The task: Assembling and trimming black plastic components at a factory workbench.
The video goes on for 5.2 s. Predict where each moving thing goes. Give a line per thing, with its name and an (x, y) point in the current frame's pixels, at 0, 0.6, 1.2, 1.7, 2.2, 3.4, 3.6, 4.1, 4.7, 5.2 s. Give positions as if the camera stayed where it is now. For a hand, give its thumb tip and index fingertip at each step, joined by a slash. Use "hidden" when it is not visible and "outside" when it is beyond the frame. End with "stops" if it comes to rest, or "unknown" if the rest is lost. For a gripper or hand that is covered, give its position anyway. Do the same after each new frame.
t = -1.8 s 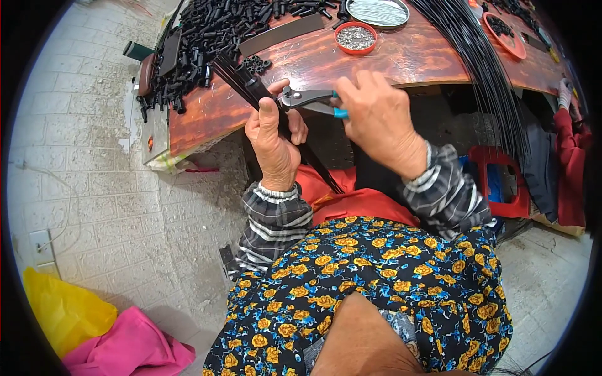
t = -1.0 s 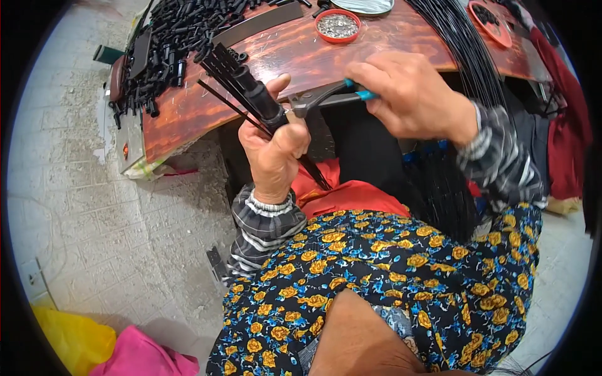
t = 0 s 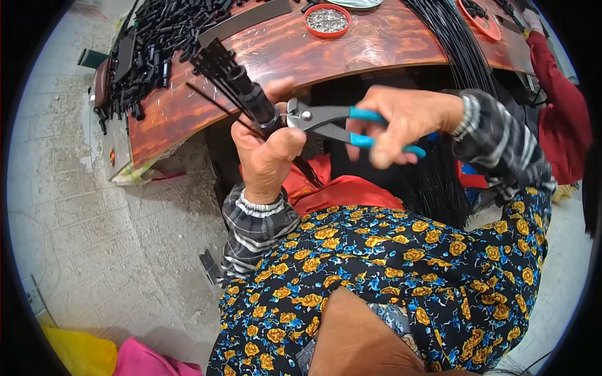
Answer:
pliers with teal handles: (334, 123) (313, 104) (307, 96) (315, 39) (298, 4) (331, 20) (324, 21) (317, 31) (316, 38) (327, 39)
bundle of black umbrella ribs: (269, 124) (266, 126) (262, 121) (258, 117) (260, 110) (265, 115) (263, 116) (263, 115) (264, 114) (268, 114)
tiny metal sleeve: hidden hidden hidden hidden hidden (289, 73) (265, 77) (256, 83) (257, 82) (264, 83)
left hand: (305, 129)/(298, 88) (206, 101)/(292, 84) (199, 102)/(285, 84) (197, 102)/(274, 76) (206, 90)/(281, 76) (204, 97)/(272, 71) (202, 99)/(268, 70) (206, 95)/(264, 69) (209, 92)/(264, 69) (211, 90)/(264, 68)
right hand: (373, 155)/(361, 135) (351, 124)/(330, 99) (333, 99)/(340, 84) (317, 77)/(330, 74) (325, 16)/(322, 11) (294, 69)/(289, 55) (277, 70)/(278, 52) (266, 75)/(268, 65) (263, 77)/(268, 65) (269, 80)/(276, 67)

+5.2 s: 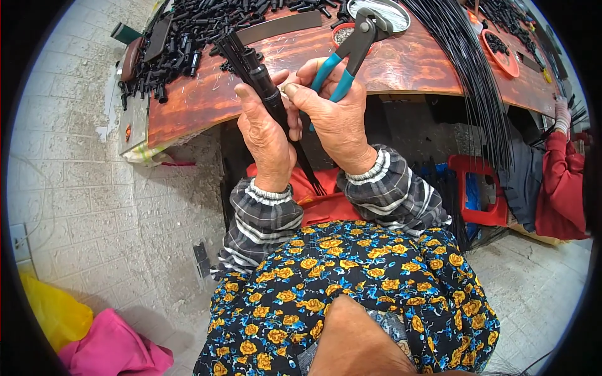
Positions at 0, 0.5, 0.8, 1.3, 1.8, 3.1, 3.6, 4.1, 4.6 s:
pliers with teal handles: (345, 58) (336, 85) (316, 55) (312, 96) (310, 97) (310, 66) stops
bundle of black umbrella ribs: (282, 120) (283, 123) (268, 127) (265, 129) (264, 126) (216, 150) (150, 194) (259, 147) (367, 149)
left hand: (233, 89)/(285, 77) (233, 93)/(291, 79) (217, 99)/(287, 78) (205, 103)/(286, 89) (209, 101)/(285, 91) (176, 108)/(181, 95) (67, 171)/(75, 152) (113, 165)/(124, 150) (260, 151)/(298, 159)
right hand: (288, 89)/(296, 78) (292, 94)/(298, 85) (296, 99)/(302, 99) (340, 108)/(324, 80) (335, 101)/(338, 92) (295, 128)/(310, 117) (303, 211)/(303, 195) (275, 232)/(279, 232) (307, 169)/(300, 159)

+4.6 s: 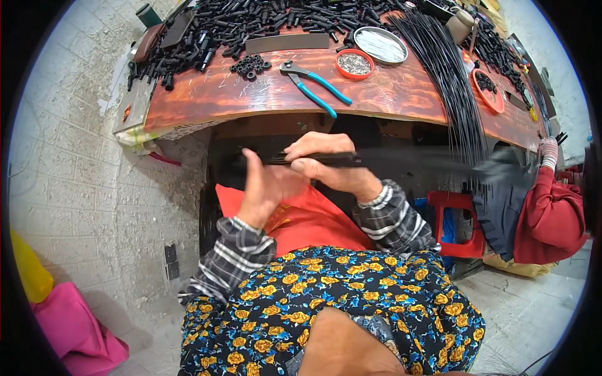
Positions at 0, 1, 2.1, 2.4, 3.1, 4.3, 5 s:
bundle of black umbrella ribs: (353, 160) (295, 140) (261, 126) (261, 120) (267, 115) (284, 108) (256, 127)
black plastic ring cap: hidden hidden hidden hidden hidden (222, 72) (223, 31)
left hand: (251, 151)/(286, 167) (259, 67)/(272, 59) (231, 46)/(242, 49) (231, 49)/(246, 47) (244, 42)/(248, 35) (220, 75)/(221, 68) (206, 36)/(224, 20)
right hand: (294, 171)/(289, 162) (283, 75)/(278, 90) (251, 82)/(257, 80) (254, 64)/(250, 69) (253, 65)/(247, 63) (282, 56)/(272, 52) (234, 84)/(231, 81)

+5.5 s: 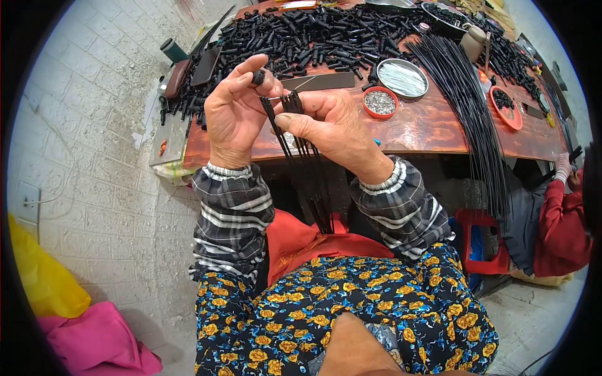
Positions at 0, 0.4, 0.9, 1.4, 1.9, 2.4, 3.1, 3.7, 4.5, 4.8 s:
bundle of black umbrella ribs: (303, 158) (303, 155) (306, 152) (304, 155) (299, 156) (301, 156) (305, 161) (297, 176) (294, 174) (308, 165)
black plastic ring cap: (259, 77) (276, 76) (277, 76) (274, 78) (272, 81) (275, 83) (277, 91) (263, 117) (263, 120) (286, 90)
left hand: (241, 78)/(262, 60) (264, 71)/(272, 65) (268, 69)/(272, 66) (261, 67)/(263, 66) (261, 70)/(268, 73) (272, 89)/(279, 74) (268, 95)/(282, 78) (252, 130)/(278, 102) (253, 127)/(278, 98) (282, 105)/(277, 75)
right hand: (280, 122)/(275, 116) (278, 118)/(274, 114) (278, 108)/(287, 116) (277, 109)/(287, 114) (274, 112)/(278, 110) (273, 112)/(295, 118) (281, 110)/(296, 123) (270, 146)/(297, 150) (272, 143)/(284, 149) (292, 116)/(298, 109)

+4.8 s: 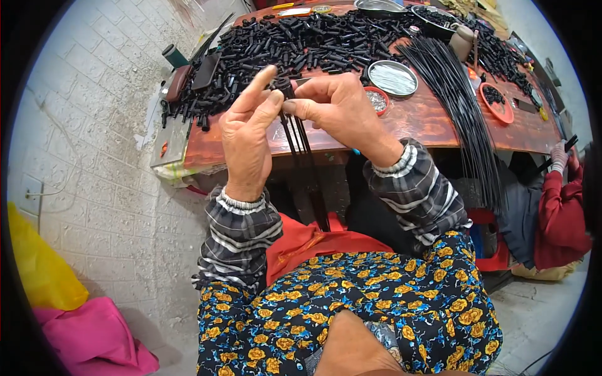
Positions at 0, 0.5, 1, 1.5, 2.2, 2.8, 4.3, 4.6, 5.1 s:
pliers with teal handles: (333, 127) (333, 127) (333, 127) (333, 127) hidden hidden (333, 132) (306, 154) (313, 148)
bundle of black umbrella ribs: (302, 152) (306, 148) (307, 149) (312, 148) (297, 141) (300, 167) (268, 186) (282, 187) (284, 190)
black plastic ring cap: (281, 85) (291, 81) (293, 81) (301, 82) (260, 86) (284, 129) (245, 155) (260, 151) (271, 162)
left hand: (278, 97)/(273, 72) (278, 98)/(274, 89) (284, 96)/(284, 90) (295, 93)/(296, 82) (280, 95)/(286, 89) (270, 132)/(297, 139) (230, 156)/(259, 144) (243, 151)/(271, 135) (257, 166)/(284, 141)
right hand: (287, 107)/(292, 103) (300, 102)/(295, 101) (301, 103)/(299, 104) (303, 106)/(301, 107) (288, 154)/(300, 153) (303, 135)/(300, 117) (339, 158)/(339, 146) (323, 165)/(308, 141) (327, 156)/(314, 136)

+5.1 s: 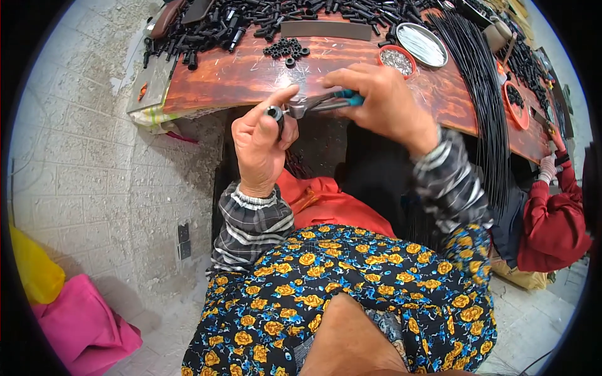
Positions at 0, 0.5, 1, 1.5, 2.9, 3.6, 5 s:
pliers with teal handles: (325, 102) (327, 127) (334, 128) (344, 146) (328, 98) (376, 45) (365, 43)
bundle of black umbrella ribs: (287, 150) (277, 143) (282, 138) (287, 141) (288, 139) (318, 116) (328, 115)
black plastic ring cap: (274, 114) (272, 131) (279, 127) (284, 130) (266, 98) (304, 80) (320, 80)
left hand: (256, 118)/(291, 89) (302, 151)/(298, 104) (304, 145)/(303, 103) (310, 161)/(310, 106) (229, 78)/(286, 81) (293, 78)/(318, 84) (314, 79)/(331, 88)
right hand: (339, 114)/(327, 87) (350, 148)/(336, 115) (361, 144)/(338, 121) (368, 179)/(357, 167) (328, 120)/(345, 117) (392, 61)/(394, 57) (381, 60)/(379, 52)

